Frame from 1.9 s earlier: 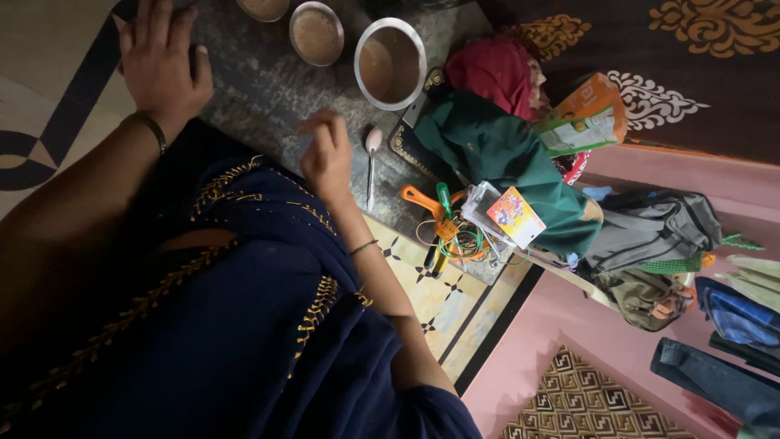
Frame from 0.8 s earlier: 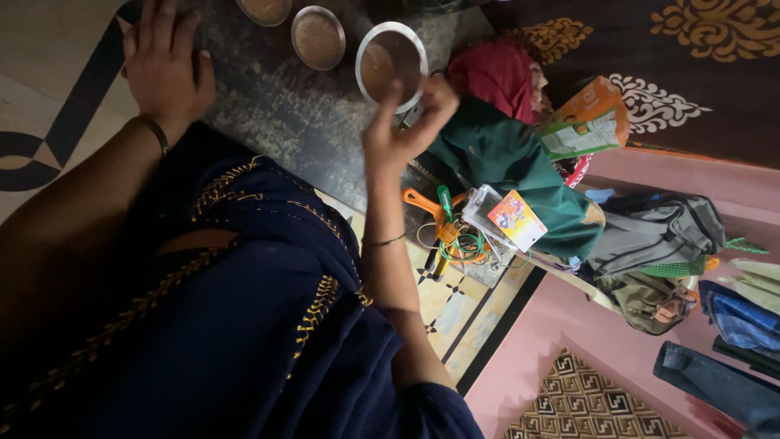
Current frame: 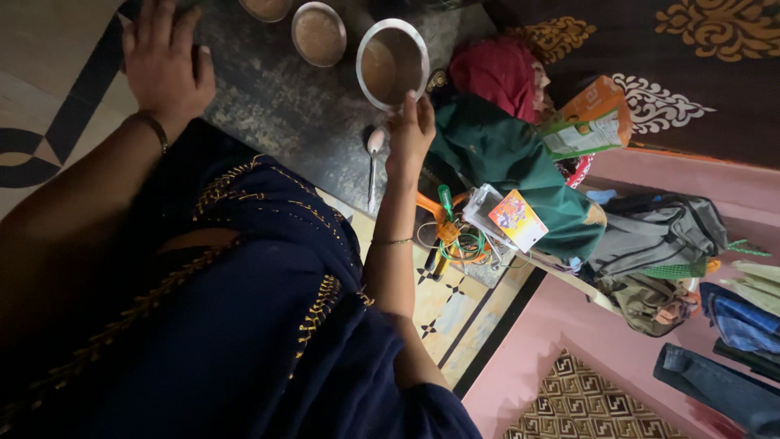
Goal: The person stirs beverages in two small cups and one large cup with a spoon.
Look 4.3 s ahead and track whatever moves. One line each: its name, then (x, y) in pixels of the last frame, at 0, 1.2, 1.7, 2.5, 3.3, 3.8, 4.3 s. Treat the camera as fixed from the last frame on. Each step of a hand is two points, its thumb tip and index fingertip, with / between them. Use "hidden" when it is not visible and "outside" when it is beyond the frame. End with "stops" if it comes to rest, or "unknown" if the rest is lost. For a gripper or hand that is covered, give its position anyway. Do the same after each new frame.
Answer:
small steel cup: (266, 6) (266, 6) (266, 6) (266, 6) (266, 6) (266, 6) (248, 7)
right hand: (411, 96)/(411, 89) (397, 103)/(415, 97) (411, 101)/(442, 102) (294, 56)/outside (285, 58)/outside (241, 21)/outside (241, 21)/outside

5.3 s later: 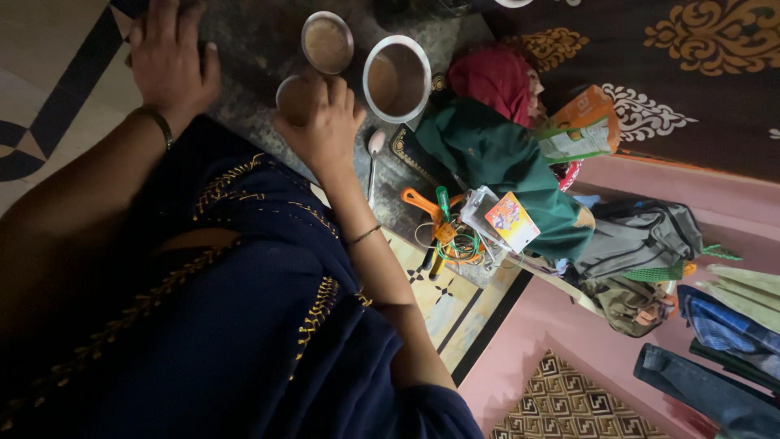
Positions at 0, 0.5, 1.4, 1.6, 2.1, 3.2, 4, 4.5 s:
right hand: (280, 117)/(311, 69) (281, 114)/(311, 71) (281, 110)/(326, 72) (285, 117)/(333, 80) (325, 145)/(336, 117) (316, 125)/(326, 106) (335, 132)/(335, 125) (331, 141)/(333, 155)

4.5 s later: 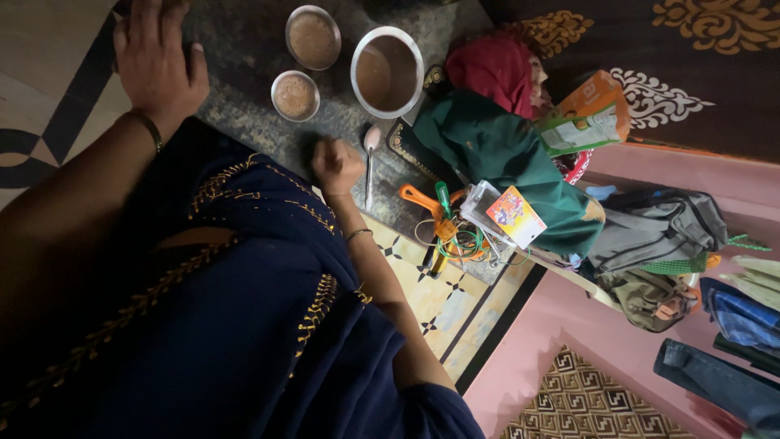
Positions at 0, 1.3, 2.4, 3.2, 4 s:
steel spoon: (370, 163) (373, 161) (388, 86) (400, 86) hidden
right hand: (328, 139)/(331, 152) (372, 171)/(377, 178) (395, 99)/(399, 90) (412, 73)/(417, 83) (395, 77)/(400, 84)

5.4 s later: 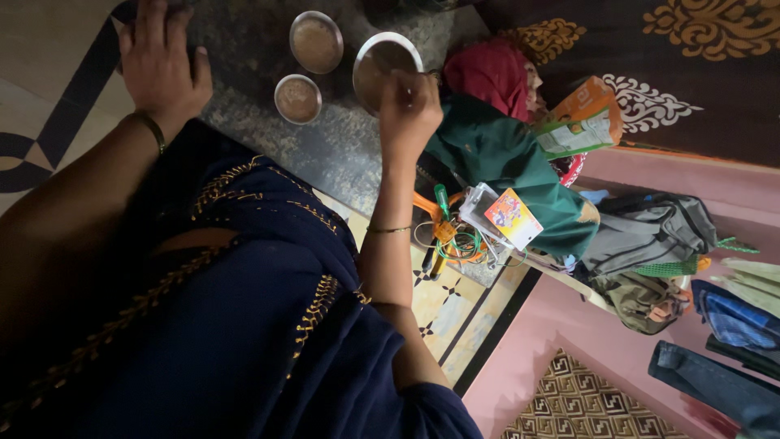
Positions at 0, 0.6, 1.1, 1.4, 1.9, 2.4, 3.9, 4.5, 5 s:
right hand: (394, 75)/(401, 78) (397, 80)/(403, 81) (400, 76)/(404, 81) (389, 79)/(396, 78) (413, 87)/(419, 94) (396, 73)/(403, 78) (385, 79)/(393, 77) (405, 79)/(411, 85) (407, 88)/(413, 92)

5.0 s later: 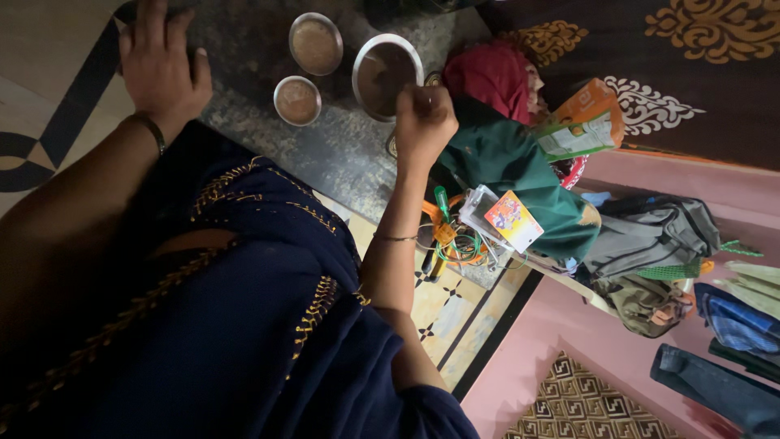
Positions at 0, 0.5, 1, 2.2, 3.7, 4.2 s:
right hand: (407, 89)/(413, 93) (401, 75)/(408, 83) (394, 72)/(399, 77) (399, 74)/(405, 81) (408, 87)/(416, 91) (409, 75)/(413, 87)

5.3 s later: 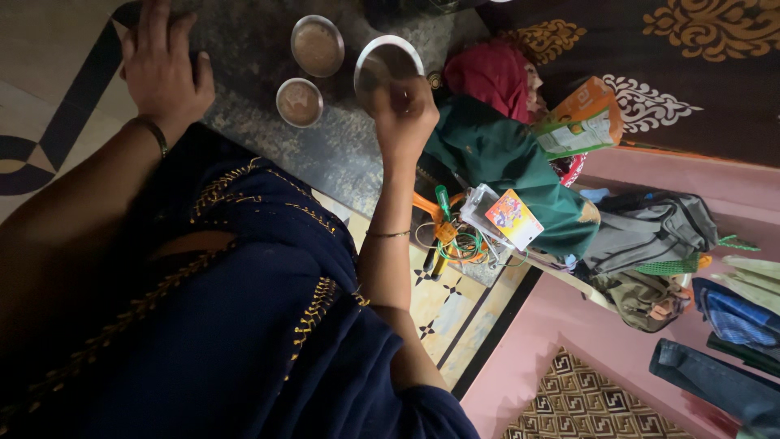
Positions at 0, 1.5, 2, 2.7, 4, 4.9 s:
right hand: (385, 82)/(395, 84) (420, 91)/(426, 99) (418, 91)/(422, 98) (405, 81)/(411, 85) (403, 76)/(409, 82) (412, 93)/(418, 100)

